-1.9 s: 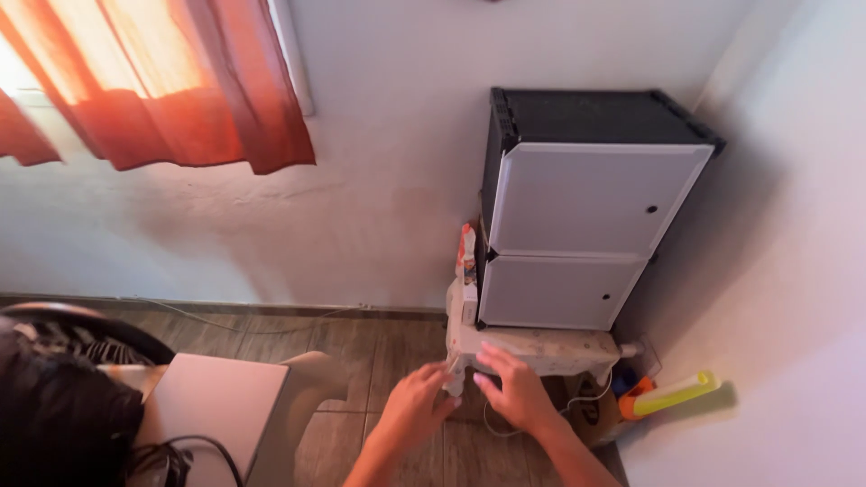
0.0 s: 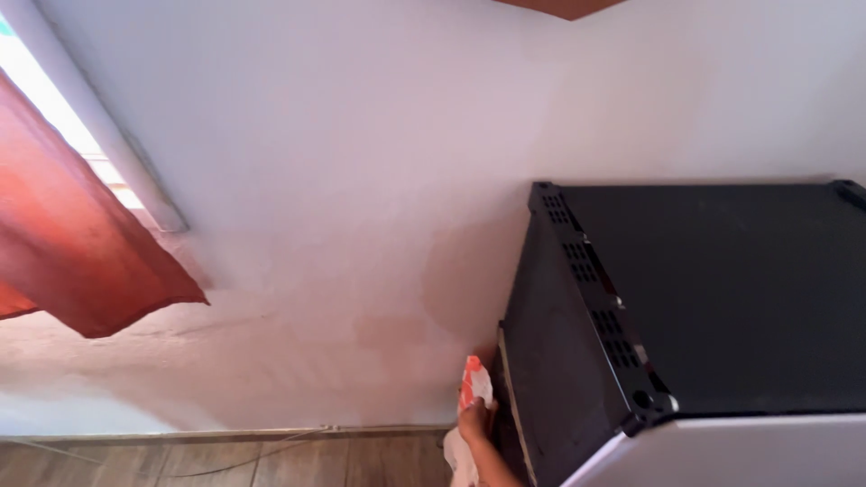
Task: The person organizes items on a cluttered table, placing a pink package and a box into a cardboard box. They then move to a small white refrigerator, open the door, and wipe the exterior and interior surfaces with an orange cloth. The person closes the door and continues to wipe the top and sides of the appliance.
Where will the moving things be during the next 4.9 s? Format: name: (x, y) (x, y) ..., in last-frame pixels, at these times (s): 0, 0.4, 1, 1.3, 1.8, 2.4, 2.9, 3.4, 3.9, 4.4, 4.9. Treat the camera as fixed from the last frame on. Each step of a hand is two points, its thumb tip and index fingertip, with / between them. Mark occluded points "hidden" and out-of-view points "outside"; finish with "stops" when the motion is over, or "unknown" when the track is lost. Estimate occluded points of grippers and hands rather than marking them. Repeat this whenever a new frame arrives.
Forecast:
pink and red refill pouch: (475, 387) (468, 380) (373, 454) outside outside outside hidden hidden hidden hidden hidden
right hand: (467, 388)/(477, 384) (475, 377)/(471, 371) (418, 388)/(402, 407) (371, 466)/outside outside outside unknown

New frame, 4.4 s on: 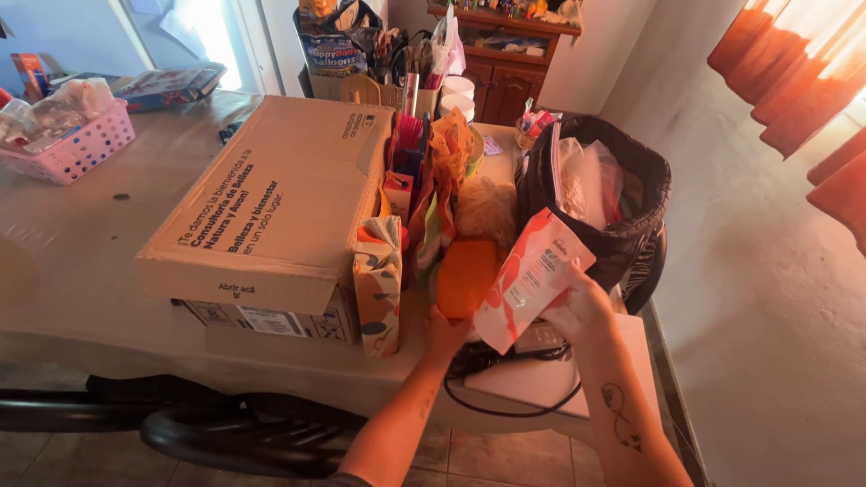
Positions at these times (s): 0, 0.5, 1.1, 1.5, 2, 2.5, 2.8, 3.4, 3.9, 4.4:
pink and red refill pouch: (532, 280) (438, 279) (425, 272) (417, 282) stops
folded orange cloth: (467, 277) (489, 277) (482, 281) (472, 297) stops
left hand: (472, 317)/(434, 302) (473, 336)/(445, 308) (467, 341)/(439, 302) (507, 339)/(503, 297) (631, 443)/(641, 429) outside outside outside outside (712, 435)/(692, 411)
right hand: (567, 256)/(541, 262) (459, 255)/(450, 263) (429, 302)/(448, 263) (517, 311)/(527, 284) (651, 416)/(666, 396) outside outside outside outside outside

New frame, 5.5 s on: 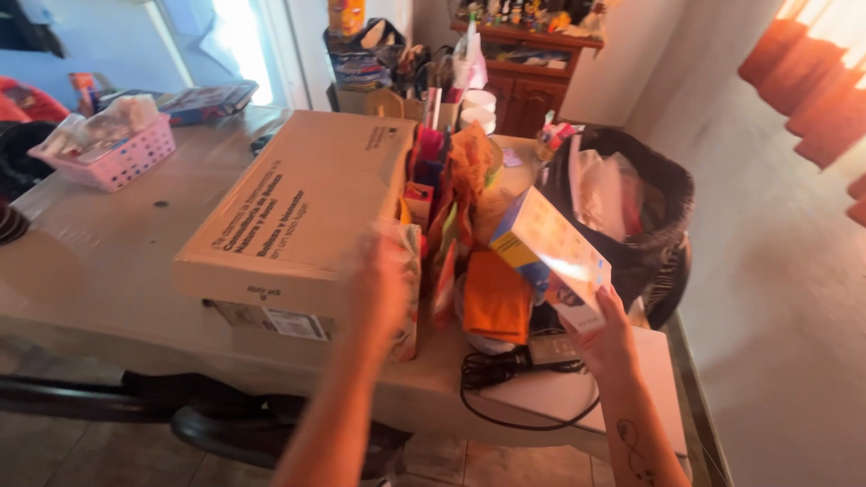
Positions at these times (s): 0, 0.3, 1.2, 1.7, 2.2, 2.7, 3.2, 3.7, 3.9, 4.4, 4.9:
small box printed with cartoon faces: (552, 257) (528, 239) (476, 188) (329, 193) (312, 200) (293, 209) (270, 218) (288, 223) (284, 224) (353, 148) (506, 227)
large cardboard box with hinged lid: (304, 219) (310, 224) (328, 233) (316, 228) (312, 203) (324, 220) (318, 221) (311, 219) (309, 220) (298, 220) (324, 231)
left hand: (399, 265)/(393, 225) (332, 321)/(335, 257) (292, 210)/(240, 165) (286, 199)/(231, 152) (328, 251)/(302, 201) (346, 316)/(346, 263) (260, 181)/(191, 128) (266, 191)/(206, 135) (262, 191)/(199, 135) (242, 181)/(191, 132) (306, 234)/(330, 210)
right hand: (599, 282)/(596, 273) (579, 258)/(556, 267) (506, 203)/(523, 193) (369, 178)/(378, 164) (397, 178)/(397, 185) (427, 184)/(423, 183) (333, 197)/(345, 192) (286, 237)/(323, 225) (281, 236)/(325, 218) (372, 168)/(401, 142) (511, 227)/(532, 208)

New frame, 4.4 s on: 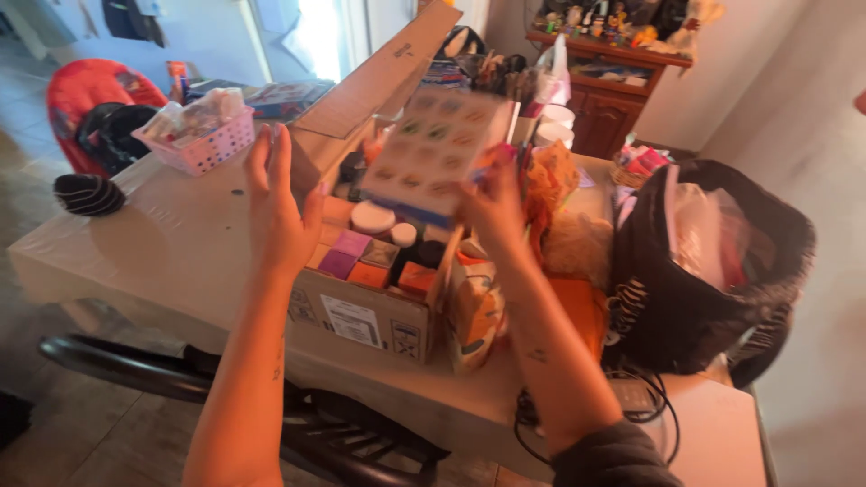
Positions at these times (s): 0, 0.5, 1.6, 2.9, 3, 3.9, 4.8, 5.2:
small box printed with cartoon faces: (436, 156) (575, 250) (585, 260) (585, 260) (585, 260) (573, 263) (618, 153) (596, 221)
large cardboard box with hinged lid: (372, 223) (394, 236) (383, 224) (376, 219) stops
leaf-patterned paper bag: (475, 308) (475, 308) (475, 308) (483, 293) (477, 289) (467, 286) (472, 286) (475, 284)
left hand: (323, 180)/(285, 128) (376, 238)/(402, 216) (433, 304)/(438, 295) (479, 318)/(491, 267) (467, 305)/(484, 262) (467, 302)/(458, 253) (469, 301)/(463, 255) (469, 302)/(465, 258)
right hand: (448, 177)/(479, 152) (579, 250)/(604, 232) (468, 202)/(465, 186) (497, 287)/(492, 225) (519, 262)/(528, 216) (571, 280)/(614, 271) (605, 199)/(609, 174) (555, 223)/(559, 221)

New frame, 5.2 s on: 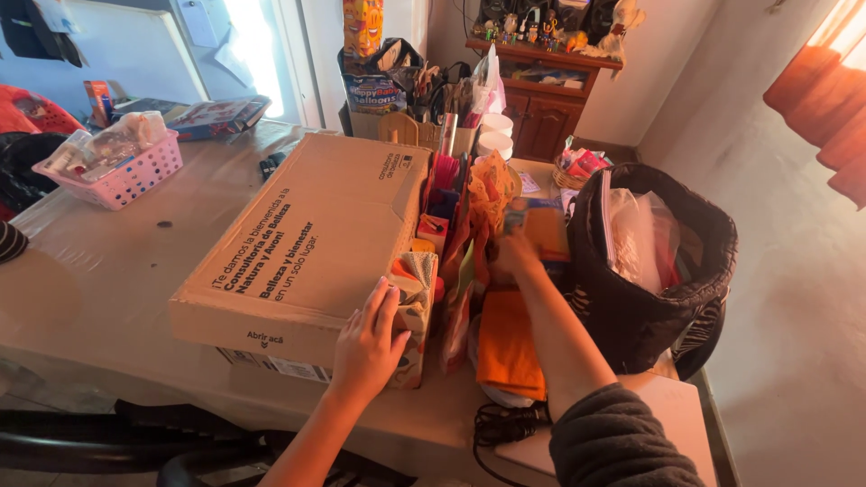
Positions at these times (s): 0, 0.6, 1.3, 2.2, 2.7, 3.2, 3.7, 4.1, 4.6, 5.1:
left hand: (408, 333)/(397, 289) (500, 359)/(498, 326) outside outside outside unknown
right hand: (497, 236)/(501, 234) (521, 298)/(522, 270) outside outside unknown

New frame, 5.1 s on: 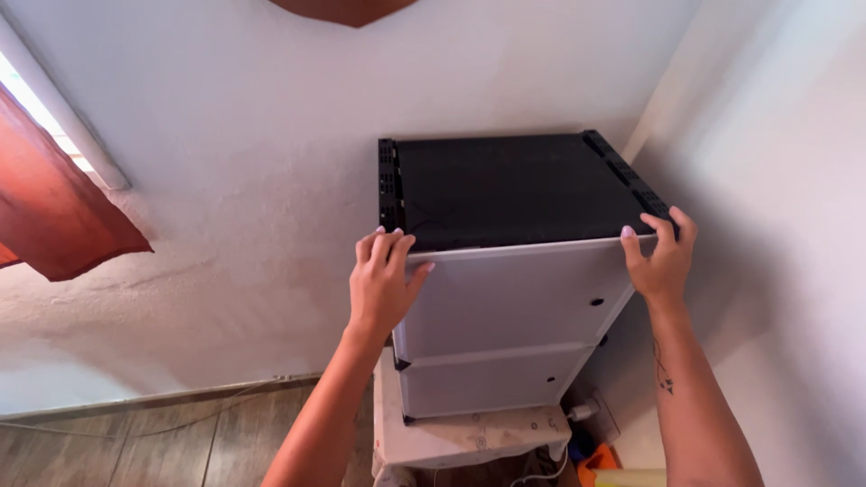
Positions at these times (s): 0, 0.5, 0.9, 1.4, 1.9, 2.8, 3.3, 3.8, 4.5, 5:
left hand: (430, 267)/(411, 242) (423, 266)/(412, 240) (412, 274)/(410, 242) (393, 284)/(397, 244) (399, 274)/(399, 240) (395, 287)/(404, 258) (383, 304)/(397, 275) (379, 301)/(389, 273) (373, 233)/(385, 199) (388, 204)/(393, 176)
right hand: (625, 230)/(645, 216) (633, 224)/(645, 222) (623, 223)/(634, 221) (399, 250)/(408, 240) (395, 265)/(400, 236) (380, 280)/(407, 254) (371, 298)/(400, 270) (368, 295)/(399, 269) (378, 261)/(406, 250) (379, 253)/(403, 252)

